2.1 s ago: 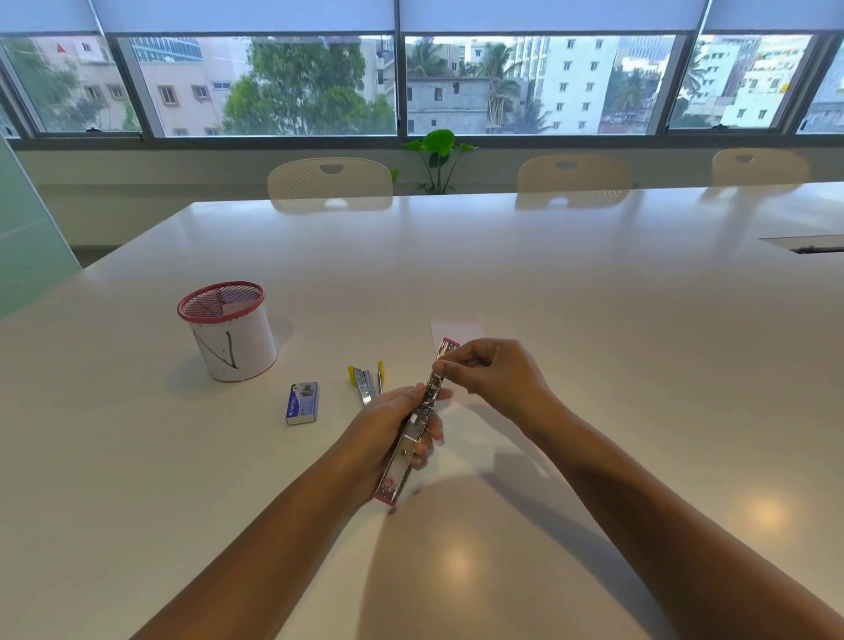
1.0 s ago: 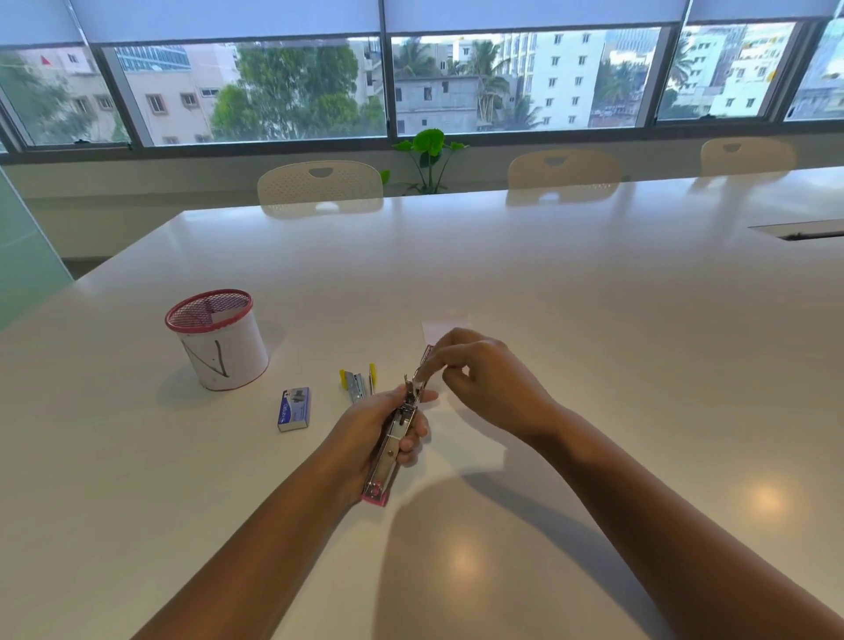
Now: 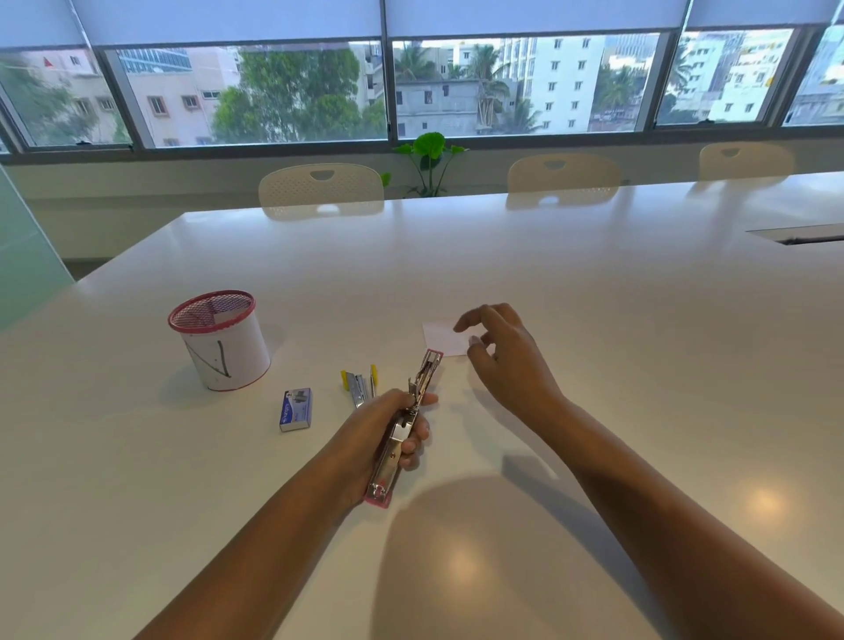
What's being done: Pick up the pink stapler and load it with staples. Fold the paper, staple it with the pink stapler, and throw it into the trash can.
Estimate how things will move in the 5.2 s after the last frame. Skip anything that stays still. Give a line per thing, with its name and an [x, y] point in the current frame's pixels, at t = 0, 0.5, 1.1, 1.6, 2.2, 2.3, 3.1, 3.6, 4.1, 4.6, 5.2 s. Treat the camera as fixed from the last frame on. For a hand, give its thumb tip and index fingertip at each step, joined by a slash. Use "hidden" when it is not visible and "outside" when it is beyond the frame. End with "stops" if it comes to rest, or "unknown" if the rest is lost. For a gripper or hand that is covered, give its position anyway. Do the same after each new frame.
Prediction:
pink stapler: [404, 425] [385, 419] [378, 416] [385, 419] [407, 374] [414, 372] [432, 385] [438, 385] [467, 383] [477, 368] [473, 402]
left hand: [413, 400]/[440, 402] [398, 381]/[408, 403] [386, 375]/[396, 407] [390, 384]/[409, 391] [422, 385]/[442, 388] [421, 381]/[451, 391] [444, 397]/[460, 412] [447, 388]/[466, 413] [373, 347]/[376, 397] [372, 361]/[376, 405] [385, 365]/[387, 411]
right hand: [468, 333]/[457, 325] [459, 344]/[449, 339] [454, 346]/[442, 344] [411, 420]/[391, 353] [396, 390]/[414, 305] [409, 382]/[417, 306] [412, 355]/[400, 375] [416, 352]/[436, 390] [432, 351]/[466, 379] [442, 352]/[481, 368] [445, 381]/[470, 387]

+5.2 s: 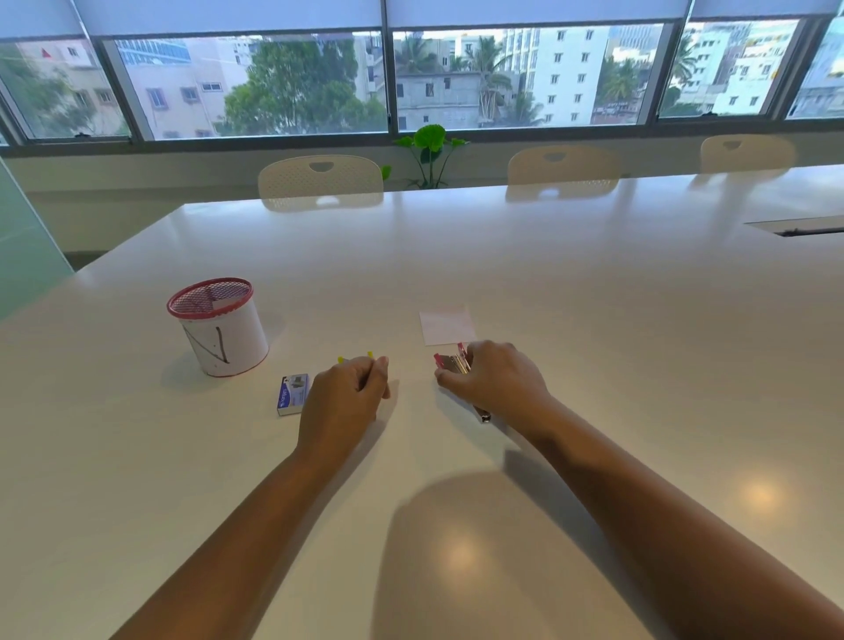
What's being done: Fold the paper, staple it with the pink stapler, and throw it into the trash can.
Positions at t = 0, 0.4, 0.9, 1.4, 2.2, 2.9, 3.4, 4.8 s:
small white sheet of paper: [447, 326] [447, 326] [447, 326] [440, 328] [378, 304] [366, 325] [348, 331] [369, 359]
left hand: [381, 350]/[382, 394] [376, 350]/[379, 395] [368, 343]/[366, 384] [371, 345]/[374, 383] [392, 346]/[400, 358] [369, 338]/[368, 372] [363, 334]/[379, 355] [381, 347]/[402, 356]
right hand: [440, 367]/[465, 373] [438, 362]/[485, 384] [469, 337]/[459, 314] [471, 334]/[460, 311] [416, 324]/[406, 302] [413, 320]/[443, 271] [391, 340]/[384, 303] [408, 308]/[398, 300]

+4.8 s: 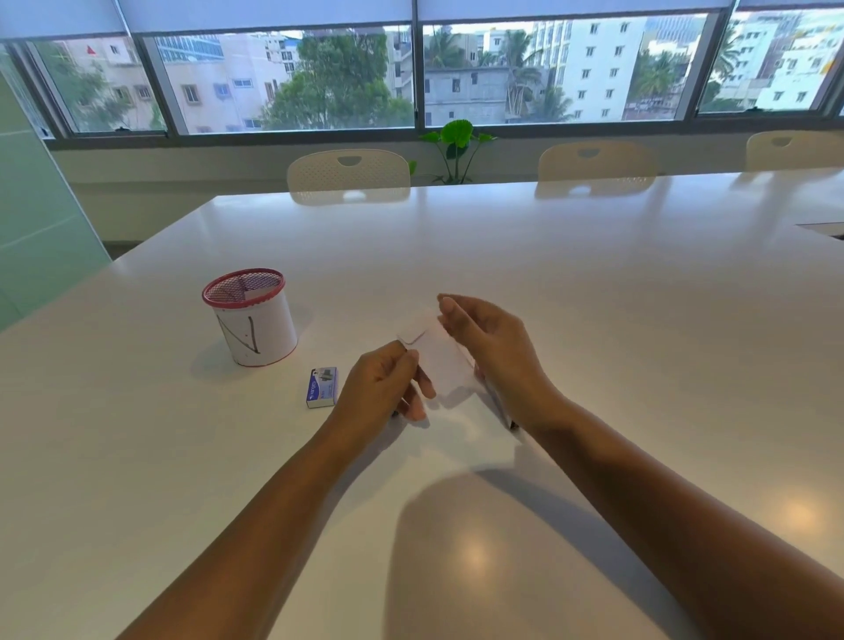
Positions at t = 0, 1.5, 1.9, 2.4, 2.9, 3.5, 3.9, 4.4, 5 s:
pink stapler: [500, 408] [500, 408] [500, 408] [500, 408] [500, 408] [500, 408] [500, 408] [500, 408] [497, 386]
small white sheet of paper: [438, 356] [438, 379] [446, 381] [424, 367] [433, 381] [426, 370] [413, 360] [413, 339] [379, 338]
left hand: [413, 343]/[436, 353] [416, 333]/[427, 347] [419, 327]/[431, 347] [398, 325]/[397, 352] [417, 345]/[411, 359] [401, 336]/[394, 349] [390, 328]/[384, 346] [392, 324]/[390, 334] [361, 316]/[363, 309]
right hand: [444, 303]/[432, 296] [428, 324]/[422, 339] [421, 326]/[425, 345] [418, 345]/[417, 354] [414, 360]/[417, 360] [420, 349]/[430, 354] [431, 339]/[431, 328] [434, 326]/[437, 329] [471, 384]/[489, 348]

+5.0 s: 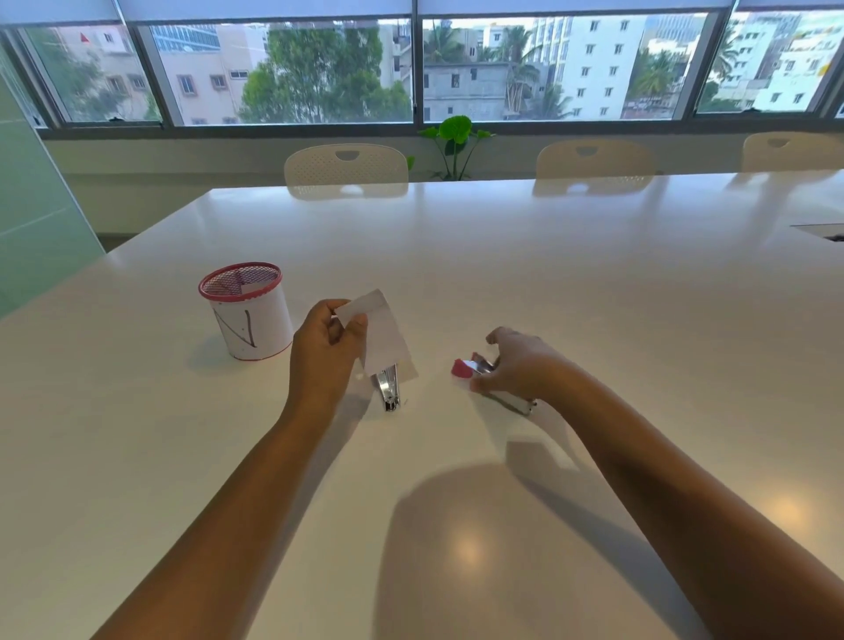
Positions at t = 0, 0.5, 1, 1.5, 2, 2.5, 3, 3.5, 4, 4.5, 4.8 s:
pink stapler: [493, 381] [438, 377] [439, 390] [434, 394] [431, 357] [436, 347] [431, 347] [440, 355] [467, 346] [501, 374] [505, 379]
small white sheet of paper: [376, 333] [378, 347] [390, 359] [406, 371] [412, 340] [413, 335] [411, 332] [417, 319] [389, 315] [379, 323] [385, 333]
left hand: [359, 310]/[361, 304] [369, 305]/[355, 289] [391, 321]/[377, 300] [416, 344]/[404, 311] [429, 355]/[416, 317] [430, 354]/[418, 314] [427, 348]/[416, 318] [428, 327]/[416, 296] [379, 320]/[378, 311] [372, 321]/[373, 324] [380, 328]/[379, 328]
right hand: [467, 379]/[485, 345] [424, 353]/[414, 374] [406, 374]/[400, 376] [402, 372]/[401, 383] [408, 354]/[405, 332] [411, 345]/[403, 326] [406, 344]/[401, 326] [412, 319]/[414, 301] [432, 298]/[430, 302] [453, 347]/[484, 340] [459, 349]/[494, 345]

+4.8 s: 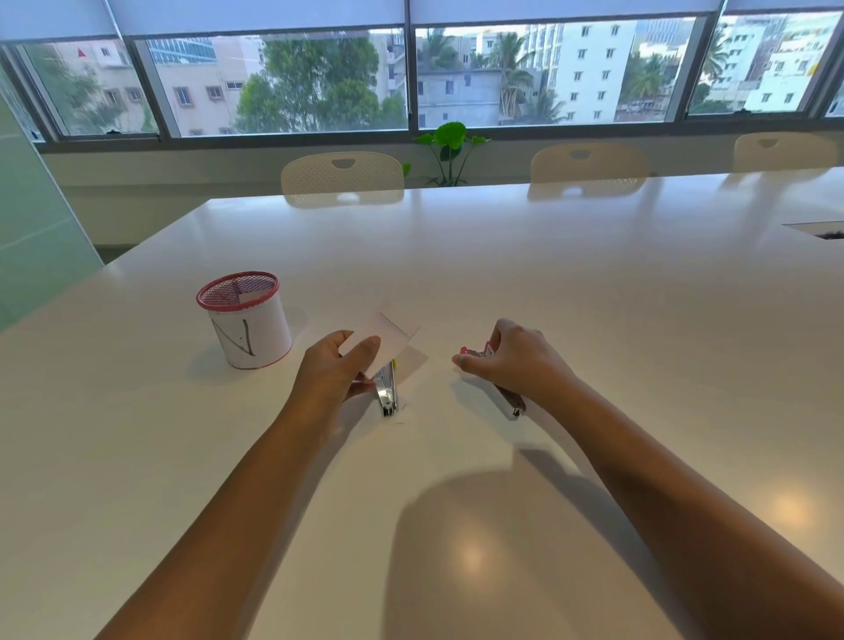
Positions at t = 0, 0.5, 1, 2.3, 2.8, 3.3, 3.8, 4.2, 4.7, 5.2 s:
pink stapler: [497, 383] [497, 380] [482, 393] stops
small white sheet of paper: [381, 339] [387, 343] [395, 351] [409, 351] [411, 355] [411, 360] [408, 357] [414, 342] [311, 254] [242, 282]
left hand: [376, 335]/[375, 334] [380, 338]/[376, 336] [389, 348]/[382, 333] [398, 333]/[401, 323] [398, 335]/[397, 323] [404, 343]/[398, 329] [395, 339]/[397, 332] [347, 335]/[348, 349] [341, 350]/[344, 359] [343, 347]/[345, 353]
right hand: [455, 354]/[490, 349] [471, 340]/[501, 342] [453, 336]/[469, 286] [419, 328]/[426, 353] [421, 346]/[433, 364] [413, 347]/[414, 354] [411, 342]/[415, 354] [436, 329]/[438, 327] [341, 236]/[333, 214] [249, 262]/[247, 251]

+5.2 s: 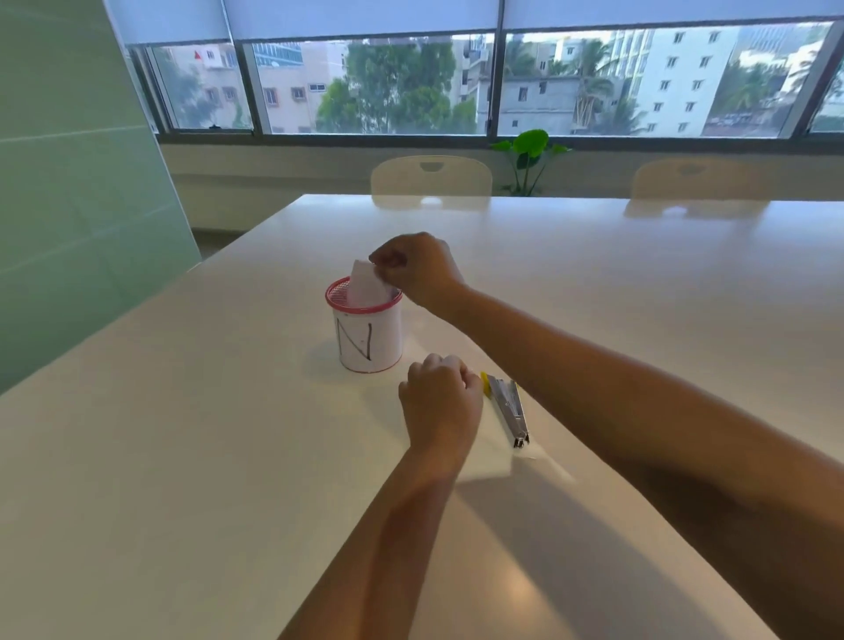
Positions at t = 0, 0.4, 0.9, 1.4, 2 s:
left hand: [465, 363]/[461, 369] [475, 359]/[466, 366] [572, 407]/[533, 372] [554, 429]/[519, 371] [580, 424]/[526, 350]
right hand: [380, 265]/[376, 254] [453, 264]/[451, 247] [615, 365]/[613, 353] [610, 422]/[614, 378] [619, 405]/[659, 352]

